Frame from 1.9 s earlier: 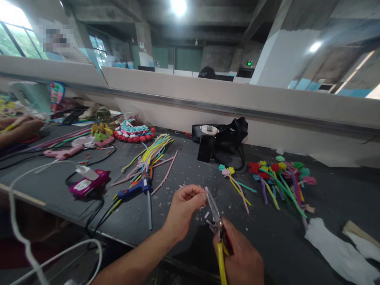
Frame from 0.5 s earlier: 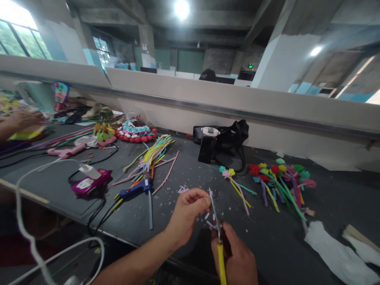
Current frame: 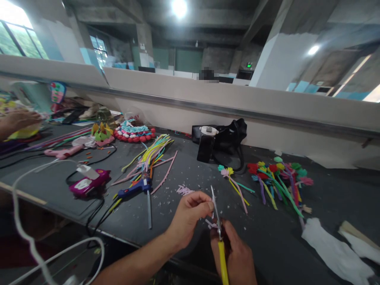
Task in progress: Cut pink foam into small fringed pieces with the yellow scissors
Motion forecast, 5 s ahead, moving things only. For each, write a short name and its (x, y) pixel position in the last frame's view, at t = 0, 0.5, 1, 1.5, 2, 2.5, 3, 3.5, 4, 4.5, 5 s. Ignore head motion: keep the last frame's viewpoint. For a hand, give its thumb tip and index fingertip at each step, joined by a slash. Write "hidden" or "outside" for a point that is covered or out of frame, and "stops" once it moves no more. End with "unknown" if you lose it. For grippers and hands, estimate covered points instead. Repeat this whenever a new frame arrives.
yellow-handled scissors: (220, 232) (224, 232) (221, 231) (221, 232) (222, 232) (220, 235) (220, 235) (219, 235) (230, 229) (247, 230) (252, 232)
small pink foam piece: (213, 202) (219, 208) (215, 202) (213, 201) (213, 202) (208, 194) (208, 194) (207, 195) (214, 205) (217, 217) (220, 231)
left hand: (215, 205)/(213, 207) (220, 213)/(219, 215) (216, 207)/(214, 210) (214, 206)/(213, 208) (214, 208)/(213, 209) (209, 199)/(207, 201) (209, 198)/(206, 202) (209, 198)/(206, 202) (214, 209)/(212, 213) (220, 232)/(222, 234) (222, 230)/(222, 232)
right hand: (216, 234)/(214, 221) (218, 233)/(216, 224) (214, 231)/(213, 220) (213, 233)/(210, 222) (213, 232)/(210, 226) (210, 234)/(207, 233) (210, 234)/(206, 232) (209, 233)/(206, 233) (216, 227)/(217, 223) (228, 222)/(234, 214) (227, 222)/(235, 214)

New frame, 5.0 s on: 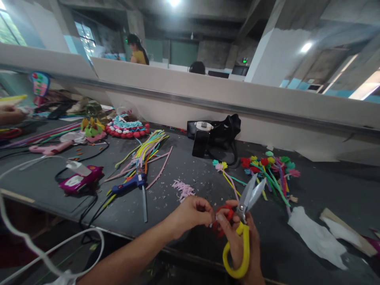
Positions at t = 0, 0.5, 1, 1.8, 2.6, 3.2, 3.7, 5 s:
yellow-handled scissors: (242, 221) (211, 225) (209, 228) (209, 227) (213, 223) (214, 223) (215, 224) (233, 221)
small pink foam piece: (213, 222) (201, 187) (200, 189) (200, 189) (208, 196) (208, 197) (207, 197) (211, 203)
left hand: (215, 221)/(214, 223) (201, 191)/(199, 194) (201, 190)/(200, 193) (202, 192)/(200, 195) (208, 201)/(206, 204) (209, 203)/(207, 206) (208, 202)/(205, 205) (209, 207)/(208, 209)
right hand: (220, 213)/(227, 205) (202, 226)/(204, 216) (201, 228)/(203, 217) (202, 226)/(203, 219) (204, 223)/(203, 213) (205, 221)/(204, 212) (206, 222)/(203, 214) (220, 215)/(220, 209)

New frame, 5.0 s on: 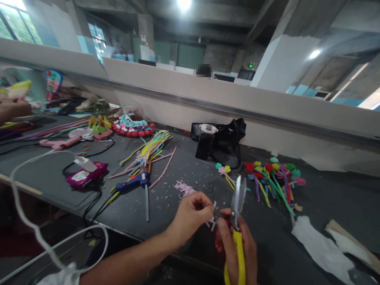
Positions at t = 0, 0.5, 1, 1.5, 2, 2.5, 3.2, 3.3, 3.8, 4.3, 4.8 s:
yellow-handled scissors: (236, 226) (242, 225) (245, 226) (224, 227) (214, 228) (214, 229) (216, 228) (217, 229) (217, 230) (214, 233) (221, 231)
small pink foam piece: (214, 206) (216, 214) (217, 223) (211, 195) (210, 196) (210, 198) (213, 200) (213, 200) (206, 190) (207, 192) (206, 189)
left hand: (213, 210)/(211, 212) (215, 223)/(215, 224) (217, 222)/(216, 224) (211, 200)/(210, 201) (209, 200)/(208, 201) (210, 200)/(209, 202) (212, 204)/(212, 206) (213, 204)/(212, 207) (207, 194)/(205, 197) stops
right hand: (223, 219)/(223, 213) (223, 217)/(228, 209) (224, 216)/(230, 208) (211, 224)/(213, 215) (208, 226)/(211, 216) (209, 227)/(209, 218) (208, 227)/(207, 221) (210, 226)/(208, 220) (209, 228)/(209, 222) (209, 232)/(208, 227) (213, 228)/(214, 225)

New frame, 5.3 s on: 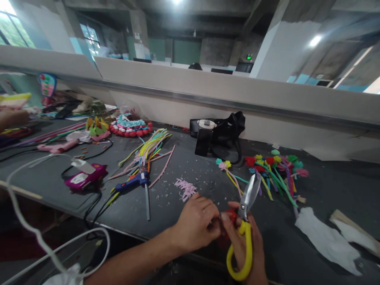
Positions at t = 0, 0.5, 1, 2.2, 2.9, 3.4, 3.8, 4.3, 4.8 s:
yellow-handled scissors: (243, 220) (244, 220) (227, 224) (215, 223) (216, 226) (216, 226) (217, 226) (220, 227) (222, 225)
small pink foam piece: (211, 202) (218, 218) (209, 193) (204, 191) (209, 201) (211, 201) (213, 202) (215, 202) (216, 204)
left hand: (215, 220)/(219, 224) (217, 219)/(217, 222) (208, 203)/(208, 203) (206, 194)/(203, 197) (210, 204)/(207, 204) (213, 206)/(210, 206) (215, 206)/(211, 207) stops
right hand: (224, 214)/(229, 206) (225, 213)/(229, 206) (221, 219)/(226, 210) (213, 226)/(217, 213) (210, 225)/(215, 212) (208, 226)/(211, 214) (209, 226)/(212, 212) (209, 225)/(211, 209) (211, 222)/(209, 215)

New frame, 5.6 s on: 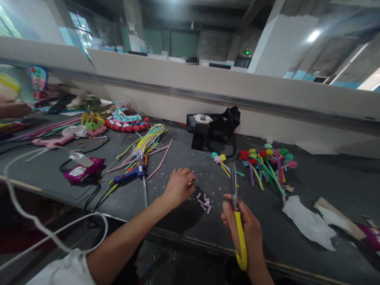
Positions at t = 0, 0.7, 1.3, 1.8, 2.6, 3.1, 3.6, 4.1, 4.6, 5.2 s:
yellow-handled scissors: (236, 208) (233, 204) (227, 196) (228, 198) (208, 212) (208, 212) (208, 213) (220, 208) (233, 205) (234, 205)
small pink foam piece: hidden (205, 187) (209, 195) (208, 186) (198, 175) (198, 176) (198, 175) (205, 185) (208, 193) (212, 202)
left hand: (193, 185)/(195, 184) (202, 188)/(203, 191) (211, 198)/(208, 200) (206, 191)/(205, 191) (199, 180)/(197, 181) (199, 181)/(197, 181) (200, 182)/(197, 181) (203, 189)/(202, 191) (209, 207)/(211, 208) (211, 206)/(210, 208)
right hand: (225, 204)/(225, 198) (220, 201)/(224, 193) (213, 192)/(219, 183) (215, 193)/(220, 184) (200, 213)/(207, 201) (199, 212)/(205, 203) (200, 212)/(205, 204) (209, 205)/(212, 200) (218, 201)/(222, 194) (218, 200)/(222, 193)

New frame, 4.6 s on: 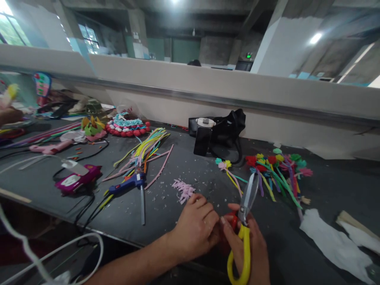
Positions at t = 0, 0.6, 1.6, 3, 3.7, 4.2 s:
yellow-handled scissors: (243, 224) (245, 224) (212, 234) (212, 233) (213, 234) (215, 235)
small pink foam piece: (214, 208) (218, 219) (201, 190) stops
left hand: (216, 225)/(217, 227) (217, 224)/(217, 226) (205, 196)/(201, 196) stops
right hand: (225, 218)/(230, 209) (226, 218)/(230, 207) (204, 234)/(211, 218) (204, 234)/(208, 222) (205, 233)/(206, 224) (206, 234)/(207, 226)

